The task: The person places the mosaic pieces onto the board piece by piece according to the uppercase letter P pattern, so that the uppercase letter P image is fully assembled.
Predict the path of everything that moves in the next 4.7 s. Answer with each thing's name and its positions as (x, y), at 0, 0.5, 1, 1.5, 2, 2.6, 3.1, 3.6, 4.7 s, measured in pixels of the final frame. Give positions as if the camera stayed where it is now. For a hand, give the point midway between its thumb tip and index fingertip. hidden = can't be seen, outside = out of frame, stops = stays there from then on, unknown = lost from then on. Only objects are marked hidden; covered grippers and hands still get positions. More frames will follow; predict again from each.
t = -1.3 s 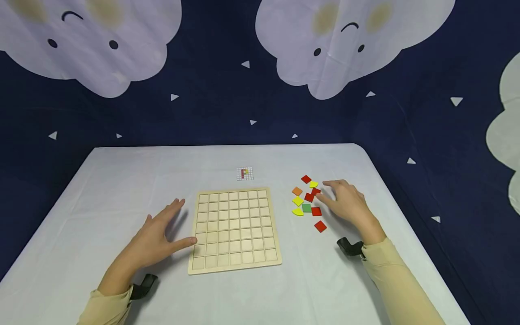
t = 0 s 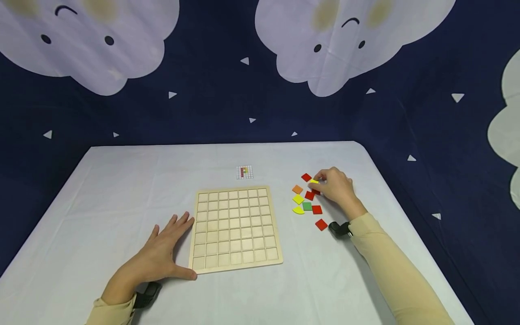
yellow quarter-circle tile: (314, 181) (314, 182) (316, 180) (317, 180) (318, 180) (320, 179) (321, 178) (321, 178) (290, 181)
right hand: (313, 183) (314, 183) (317, 182) (318, 183) (318, 183) (321, 180) (321, 179) (321, 180) (290, 183)

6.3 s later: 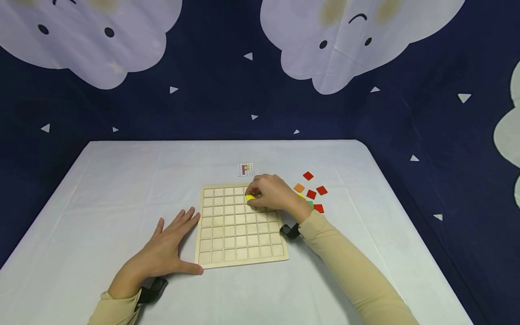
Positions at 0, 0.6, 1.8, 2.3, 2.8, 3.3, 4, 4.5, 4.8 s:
right hand: (248, 201) (247, 201) (252, 198) (252, 199) (252, 198) (255, 196) (290, 184) (300, 185) (301, 187)

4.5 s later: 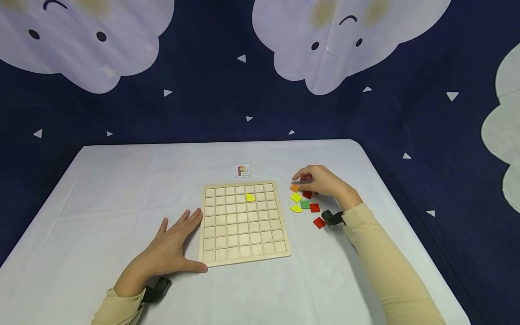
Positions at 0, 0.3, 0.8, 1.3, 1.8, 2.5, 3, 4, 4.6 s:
orange square tile: (295, 188) (295, 188) (295, 188) (295, 187) (295, 188) (282, 184) (265, 188) (242, 195) (241, 197)
right hand: (296, 185) (297, 187) (296, 188) (297, 187) (297, 188) (285, 186) (267, 190) (245, 197) (244, 198)

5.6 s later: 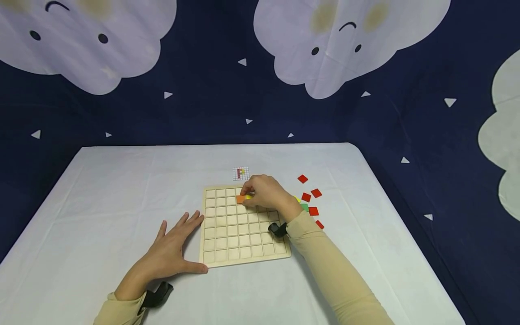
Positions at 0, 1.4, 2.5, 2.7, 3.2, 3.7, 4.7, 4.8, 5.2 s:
right hand: (243, 201) (242, 200) (291, 177) (300, 178) stops

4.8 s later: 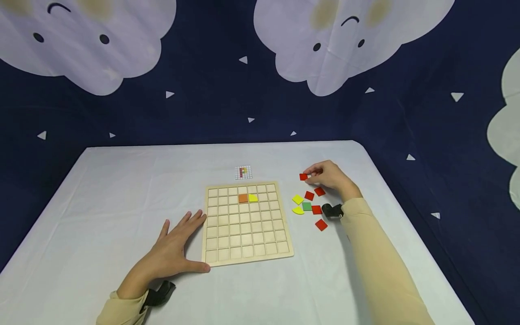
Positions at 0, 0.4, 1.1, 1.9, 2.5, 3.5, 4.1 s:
red square tile: (303, 177) (303, 177) (293, 175) (252, 192) (235, 199) stops
right hand: (306, 178) (306, 179) (296, 178) (256, 194) (239, 201) stops

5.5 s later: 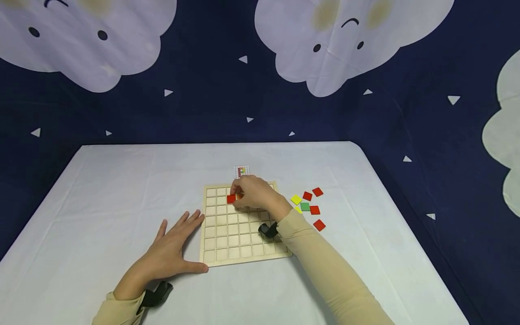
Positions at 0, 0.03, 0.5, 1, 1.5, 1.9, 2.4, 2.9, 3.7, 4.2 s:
right hand: (234, 201) (234, 201) (233, 201) (246, 200) (286, 199) (309, 212) (322, 224) stops

